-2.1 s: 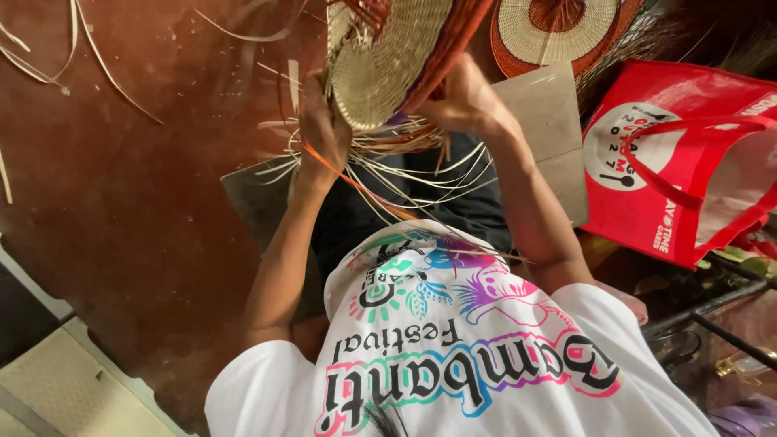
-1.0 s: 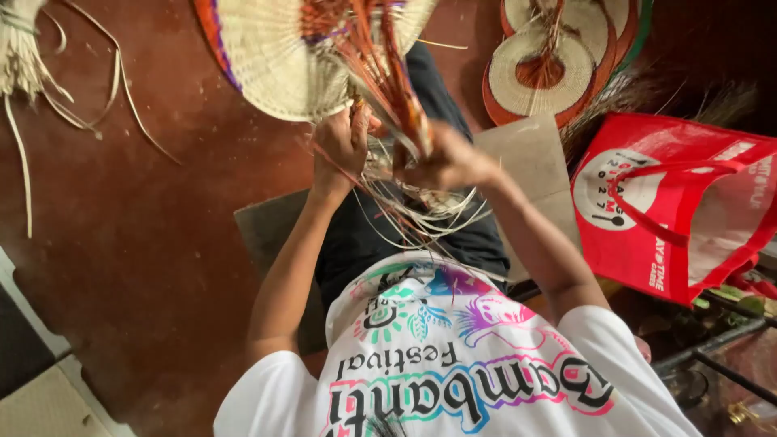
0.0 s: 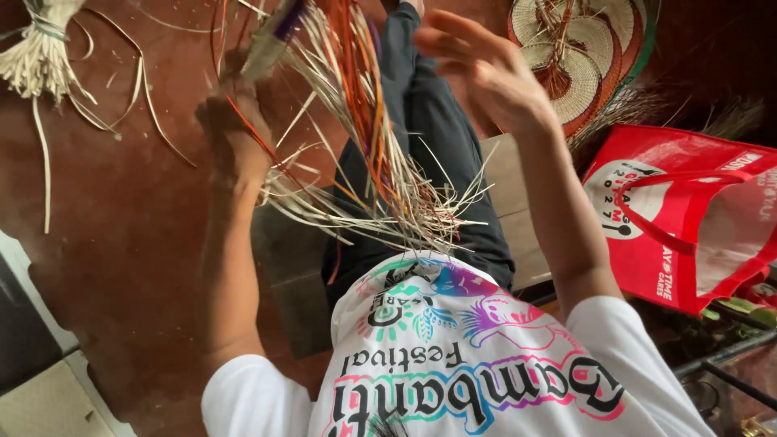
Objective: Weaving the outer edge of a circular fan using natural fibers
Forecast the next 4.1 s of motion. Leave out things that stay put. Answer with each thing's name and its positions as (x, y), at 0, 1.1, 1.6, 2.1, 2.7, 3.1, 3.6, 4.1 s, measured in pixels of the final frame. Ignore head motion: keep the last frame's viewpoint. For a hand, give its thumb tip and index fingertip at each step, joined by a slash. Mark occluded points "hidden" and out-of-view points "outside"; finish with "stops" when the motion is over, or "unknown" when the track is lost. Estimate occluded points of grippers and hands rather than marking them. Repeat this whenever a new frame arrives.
round woven fan with loose fibers: (291, 30) (259, 53) (375, 139) (416, 105) (393, 105) (413, 110) stops
right hand: (474, 81)/(434, 19) (350, 133)/(352, 145) (536, 73)/(451, 26) (469, 70)/(471, 49) (420, 42)/(424, 55) unknown

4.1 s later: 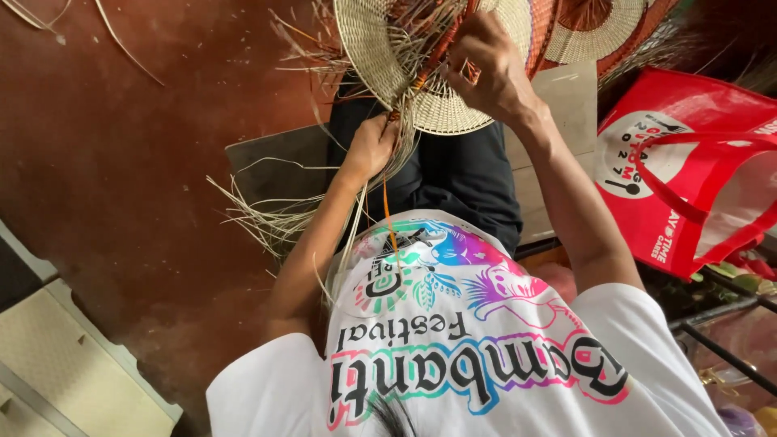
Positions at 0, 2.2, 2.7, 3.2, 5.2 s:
round woven fan with loose fibers: (437, 42) (431, 60) (409, 40) (414, 39) (418, 36)
left hand: (395, 125)/(394, 139) (384, 144)/(375, 157) (384, 115)/(376, 130) (382, 119)/(375, 134) (404, 110)/(411, 131)

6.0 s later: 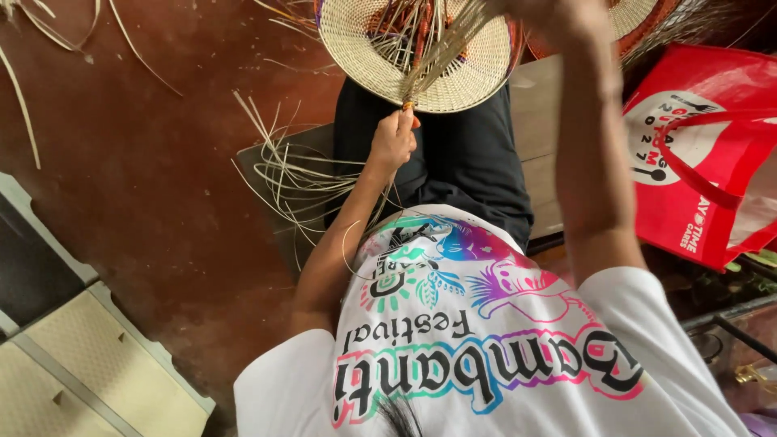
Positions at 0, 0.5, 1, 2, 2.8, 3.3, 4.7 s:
left hand: (407, 113)/(417, 130) (410, 111)/(420, 132) (405, 128)/(387, 130) (403, 99)/(399, 96) (304, 66)/(310, 63) (200, 41)/(186, 46) (422, 133)/(407, 78)
right hand: (435, 31)/(449, 17) (453, 107)/(446, 46) (412, 117)/(408, 78) (416, 115)/(414, 105) (404, 100)/(414, 101) (412, 89)/(409, 93) (495, 53)/(467, 94)

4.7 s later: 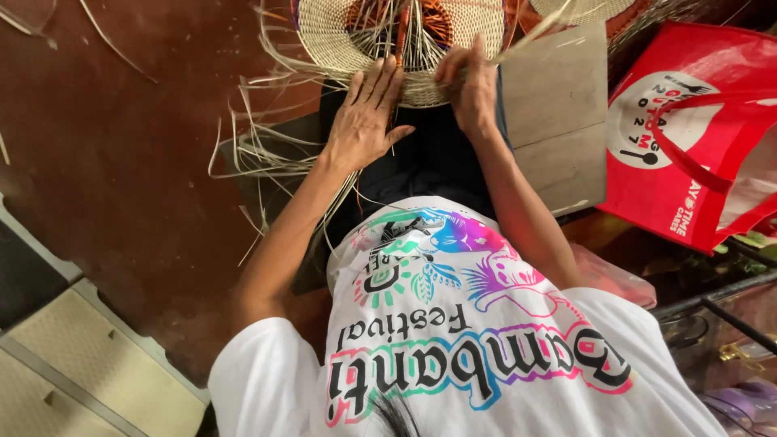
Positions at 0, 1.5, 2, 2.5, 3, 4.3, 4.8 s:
left hand: (414, 125)/(397, 68) (418, 120)/(413, 89) (421, 114)/(400, 83) (381, 77)/(376, 75) (400, 67)/(393, 75) (410, 72)/(398, 84) (399, 73)/(393, 73)
right hand: (489, 40)/(460, 84) (424, 74)/(428, 76) (414, 73)/(421, 76) (419, 78)/(419, 81) (419, 79)/(421, 80) (405, 80)/(405, 76) (466, 53)/(443, 61)

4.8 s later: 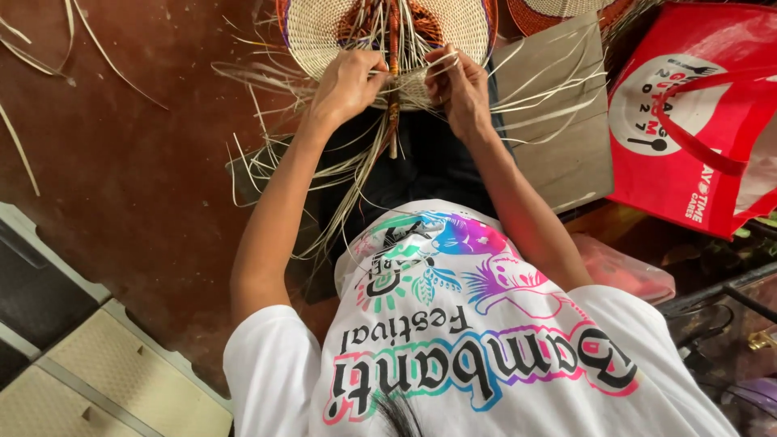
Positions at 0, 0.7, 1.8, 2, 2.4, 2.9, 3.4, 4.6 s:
round woven fan with loose fibers: (388, 27) (385, 42) (384, 36) (389, 33) (389, 34) (390, 34) (384, 36) (393, 38)
left hand: (388, 77)/(382, 77) (373, 94)/(368, 101) (399, 92)/(408, 96) (409, 91)/(408, 94) (401, 75)/(394, 99) (402, 86)/(401, 91) (399, 76)/(390, 88) (399, 97)/(379, 107)
right hand: (450, 52)/(428, 62) (506, 64)/(501, 80) (637, 68)/(554, 74) outside (406, 84)/(403, 84) (402, 82)/(395, 47) (742, 29)/(723, 17) (428, 105)/(433, 114)

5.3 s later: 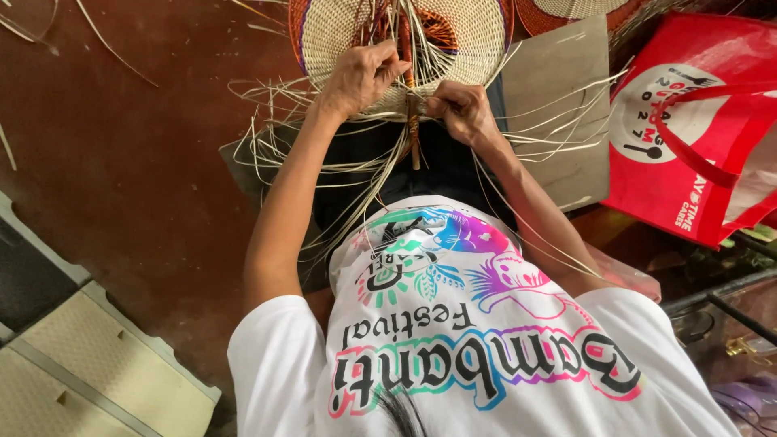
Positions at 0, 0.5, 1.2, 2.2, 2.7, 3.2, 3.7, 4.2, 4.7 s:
left hand: (411, 65)/(386, 76) (426, 122)/(415, 134) (414, 133)/(409, 141) (408, 131)/(411, 139) (408, 132)/(411, 139) (411, 138)/(411, 143) (434, 165)/(413, 150) (389, 102)/(385, 99) (393, 80)/(380, 94)
right hand: (432, 105)/(433, 112) (436, 92)/(439, 99) (434, 101)/(440, 101) (437, 94)/(431, 94) (430, 91)/(432, 90) (423, 90)/(423, 88) (411, 104)/(419, 102) stops

